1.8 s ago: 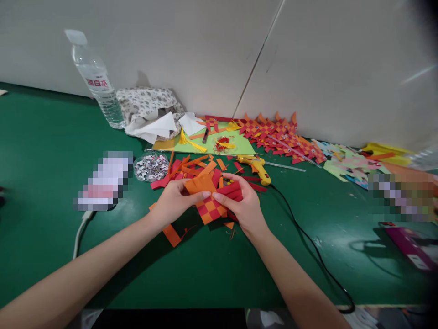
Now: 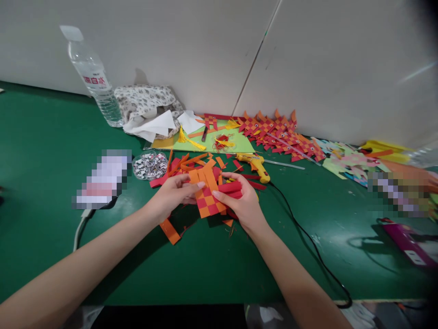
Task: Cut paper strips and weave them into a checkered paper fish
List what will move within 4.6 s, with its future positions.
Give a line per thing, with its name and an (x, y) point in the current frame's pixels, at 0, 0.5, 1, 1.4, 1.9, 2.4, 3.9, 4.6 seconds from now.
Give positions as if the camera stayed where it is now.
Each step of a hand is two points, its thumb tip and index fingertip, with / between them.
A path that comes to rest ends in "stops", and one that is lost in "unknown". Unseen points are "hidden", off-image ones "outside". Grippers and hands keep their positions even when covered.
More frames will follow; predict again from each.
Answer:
red and orange woven paper piece: (208, 195) (206, 199) (206, 199) (205, 199) (209, 195) (211, 184) (203, 177) (203, 175)
left hand: (208, 188)/(202, 184) (202, 186)/(191, 178) (203, 187)/(197, 178) (204, 184)/(198, 180) (208, 186)/(201, 175) (209, 191)/(202, 180) (209, 188)/(203, 178) (209, 186)/(201, 176)
right hand: (214, 192)/(222, 176) (210, 197)/(218, 178) (210, 197)/(218, 177) (210, 196)/(218, 178) (213, 193)/(222, 175) (224, 181)/(235, 166) (215, 190)/(226, 174) (214, 191)/(225, 176)

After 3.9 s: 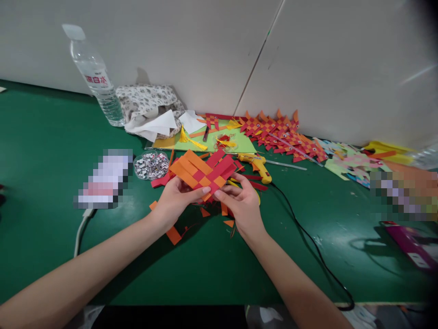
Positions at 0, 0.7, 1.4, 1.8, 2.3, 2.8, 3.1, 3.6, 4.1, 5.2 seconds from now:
red and orange woven paper piece: (205, 177) (205, 175) (204, 175) (209, 187) (209, 197) (215, 206) (214, 210) (210, 205) (197, 203) (197, 206)
left hand: (211, 188)/(205, 178) (211, 187)/(203, 177) (212, 189)/(205, 178) (203, 176)/(200, 169) (211, 196)/(207, 193) (214, 208)/(210, 206) (209, 213)/(207, 212) (217, 209)/(209, 212) (208, 187)/(205, 188) (211, 191)/(208, 193)
right hand: (217, 191)/(228, 175) (216, 192)/(227, 177) (219, 191)/(226, 176) (219, 192)/(229, 173) (218, 193)/(224, 172) (218, 197)/(224, 173) (217, 200)/(222, 176) (215, 195)/(223, 172) (211, 208)/(218, 190) (209, 202)/(213, 197)

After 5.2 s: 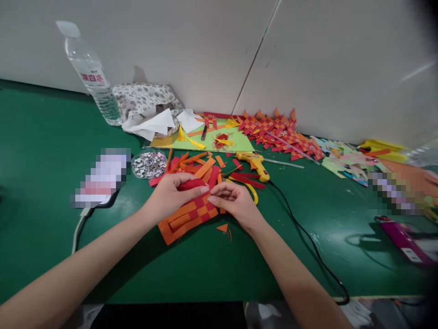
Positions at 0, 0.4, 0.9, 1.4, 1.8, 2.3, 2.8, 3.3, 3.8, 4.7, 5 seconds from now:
red and orange woven paper piece: (196, 205) (195, 204) (196, 205) (202, 201) (208, 199) stops
left hand: (209, 189)/(206, 192) (209, 188)/(204, 190) (209, 192)/(204, 192) (206, 201)/(201, 181) (207, 198)/(200, 188) (209, 194)/(203, 195) (211, 194)/(200, 192) (210, 197)/(205, 190) (211, 197)/(206, 190) (210, 193)/(202, 186) (211, 192)/(201, 186)
right hand: (207, 200)/(212, 195) (205, 205)/(212, 195) (208, 197)/(214, 193) (213, 193)/(220, 185) (215, 191)/(217, 182) (214, 192)/(216, 185) (212, 193)/(215, 187) (216, 189)/(221, 185) (215, 189)/(219, 185) (211, 194)/(218, 182) (211, 193)/(218, 180)

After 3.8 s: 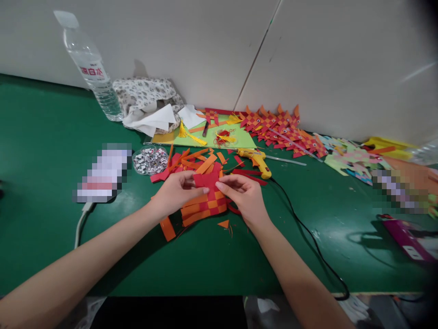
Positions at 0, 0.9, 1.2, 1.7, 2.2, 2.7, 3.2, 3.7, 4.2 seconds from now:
red and orange woven paper piece: (207, 198) (208, 196) (208, 195) (211, 195) (219, 187) (207, 181) (216, 186) (216, 196) (218, 197)
left hand: (213, 193)/(207, 186) (211, 189)/(203, 182) (212, 188)/(203, 182) (212, 190)/(205, 187) (216, 196)/(210, 180) (201, 172)/(194, 164) (210, 184)/(206, 181) (208, 180)/(210, 182) (211, 182)/(209, 189)
right hand: (217, 185)/(221, 181) (213, 190)/(219, 178) (212, 189)/(219, 176) (213, 188)/(221, 176) (225, 177)/(234, 166) (218, 188)/(224, 176) (210, 193)/(214, 186) (219, 184)/(220, 182) (218, 184)/(219, 181)

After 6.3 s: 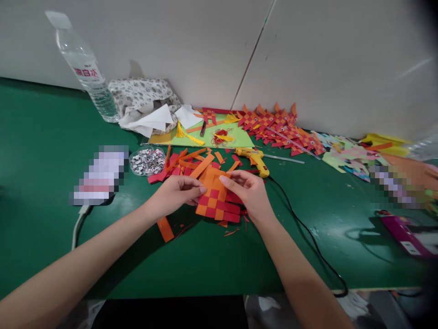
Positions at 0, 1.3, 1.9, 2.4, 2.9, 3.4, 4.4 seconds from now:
red and orange woven paper piece: (217, 196) (209, 203) (201, 176) (198, 172) (198, 172) (199, 173) (206, 192)
left hand: (209, 193)/(206, 194) (215, 200)/(199, 203) (203, 179)/(202, 172) (207, 186)/(204, 175) (206, 186)/(203, 175) (210, 188)/(206, 177) (208, 183)/(207, 184)
right hand: (220, 181)/(224, 179) (213, 185)/(216, 185) (219, 179)/(229, 170) (221, 182)/(220, 179) (219, 183)/(216, 178) (220, 181)/(226, 177) (223, 179)/(233, 168)

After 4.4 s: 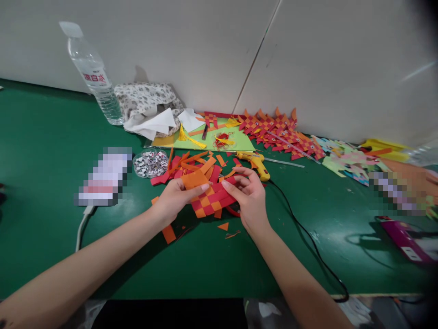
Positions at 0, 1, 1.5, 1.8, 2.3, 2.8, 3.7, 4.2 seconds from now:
red and orange woven paper piece: (208, 195) (205, 187) (203, 188) (206, 192) (207, 190) (208, 192) (208, 199) (215, 184)
left hand: (211, 186)/(210, 187) (207, 184)/(203, 180) (206, 182)/(201, 180) (211, 190)/(207, 185) (206, 180)/(202, 181) (203, 179)/(200, 181) (204, 181)/(200, 180) (217, 206)/(211, 185)
right hand: (225, 182)/(235, 171) (223, 184)/(233, 170) (214, 191)/(224, 173) (211, 193)/(221, 176) (214, 190)/(223, 174) (213, 192)/(222, 176) (209, 198)/(216, 179) (219, 185)/(232, 172)

